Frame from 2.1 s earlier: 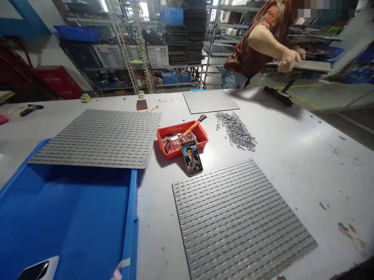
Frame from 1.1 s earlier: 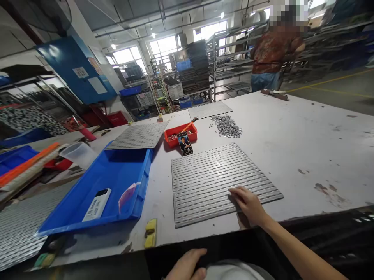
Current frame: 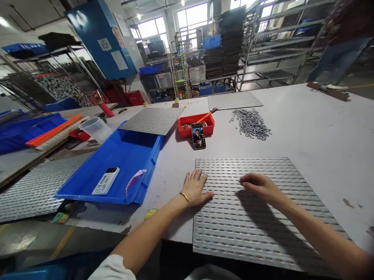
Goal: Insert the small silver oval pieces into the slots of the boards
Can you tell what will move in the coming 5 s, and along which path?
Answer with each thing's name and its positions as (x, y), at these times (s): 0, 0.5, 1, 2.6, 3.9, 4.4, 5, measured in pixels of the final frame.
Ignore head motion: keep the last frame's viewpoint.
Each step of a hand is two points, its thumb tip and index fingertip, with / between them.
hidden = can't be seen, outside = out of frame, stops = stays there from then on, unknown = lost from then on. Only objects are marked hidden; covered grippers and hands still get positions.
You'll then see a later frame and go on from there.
grey slotted board: (257, 204) (256, 207) (256, 207) (247, 196) (256, 180) stops
left hand: (214, 196)/(208, 177) (212, 192)/(207, 175) (209, 193)/(207, 176) (193, 167)/(194, 160) (220, 200)/(219, 184) (218, 196)/(219, 185) (213, 158)/(214, 161)
right hand: (242, 183)/(240, 183) (200, 160)/(198, 160) (199, 161)/(199, 162) (269, 153)/(273, 151) (241, 128)/(247, 125) (244, 125)/(249, 128) (252, 112)/(248, 121)

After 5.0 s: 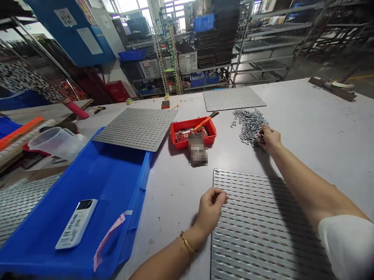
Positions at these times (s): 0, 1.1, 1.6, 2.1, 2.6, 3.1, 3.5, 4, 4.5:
handful of small silver oval pieces: (263, 138) hidden (209, 211) (215, 219) (219, 217) stops
small silver oval piece: hidden hidden hidden hidden (225, 185) (216, 176) stops
left hand: (225, 194)/(226, 196) (216, 196)/(219, 197) (210, 195)/(212, 196) (215, 201)/(218, 202) (217, 201)/(222, 199) (216, 202)/(222, 201) (217, 202)/(222, 200) (214, 201)/(218, 199) (215, 201)/(219, 198)
right hand: (263, 122)/(257, 131) (201, 209)/(204, 216) (206, 206)/(201, 199) (218, 213)/(213, 215) (228, 187)/(225, 186) (218, 178)/(217, 179) (219, 178)/(218, 181) (222, 202)/(214, 196) (225, 208)/(218, 203)

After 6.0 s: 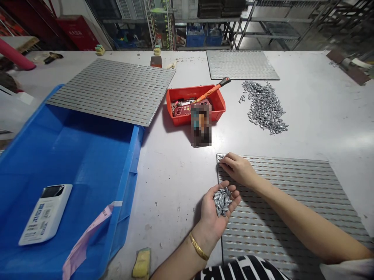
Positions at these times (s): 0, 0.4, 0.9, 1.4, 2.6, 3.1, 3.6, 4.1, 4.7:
right hand: (223, 163)/(221, 166) (224, 166)/(221, 165) (230, 192)/(224, 192) (236, 188)/(228, 186) (228, 174)/(223, 174) (226, 170)/(222, 170) (224, 168)/(221, 168) (224, 167)/(223, 171) (229, 186)/(221, 180)

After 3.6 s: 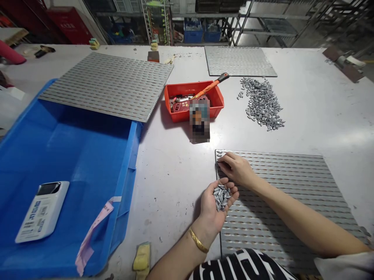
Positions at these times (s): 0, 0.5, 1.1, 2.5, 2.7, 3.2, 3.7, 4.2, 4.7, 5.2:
handful of small silver oval pieces: (221, 197) (221, 197) (220, 196) (213, 206) (213, 205) (213, 205) (210, 201) (209, 200) (203, 194) (201, 193)
small silver oval piece: hidden hidden hidden hidden hidden hidden (215, 222) (215, 222) (215, 222) (212, 213)
left hand: (220, 183)/(225, 181) (220, 183)/(225, 181) (218, 180)/(221, 177) (216, 189)/(219, 188) (215, 189)/(218, 187) (218, 189)/(221, 190) (215, 187)/(218, 187) (212, 187)/(216, 187) (205, 179)/(207, 180) (203, 178)/(205, 181)
right hand: (222, 163)/(220, 163) (222, 163)/(221, 166) (228, 180)/(219, 174) (221, 197)/(213, 196) (223, 194)/(216, 193) (226, 193)/(218, 191) (229, 178)/(223, 177) (225, 169)/(219, 169) (223, 203)/(218, 201) (218, 210)/(216, 214)

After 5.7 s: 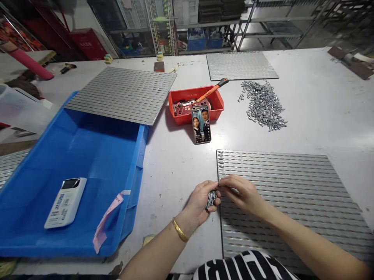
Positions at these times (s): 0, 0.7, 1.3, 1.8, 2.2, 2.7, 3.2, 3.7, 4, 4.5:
handful of small silver oval pieces: (211, 198) (211, 197) (211, 196) (211, 195) (211, 197) (211, 200) (212, 199) (210, 196) (207, 192) (209, 193)
small silver oval piece: (219, 184) (227, 173) (224, 170) stops
left hand: (219, 183)/(217, 188) (216, 186)/(220, 185) (215, 179)/(219, 184) (216, 180)/(220, 184) (215, 177)/(218, 186) (218, 180)/(220, 186) (218, 181)/(218, 186) (213, 181)/(218, 183) (210, 180)/(212, 178) (214, 180)/(215, 181)
right hand: (225, 188)/(218, 187) (233, 175)/(228, 175) (230, 172)/(225, 173) (226, 171)/(222, 173) (226, 171)/(222, 174) (218, 186)/(214, 181) (224, 186)/(216, 185) (230, 184)/(222, 184) (230, 180)/(223, 180) (227, 178)/(221, 178)

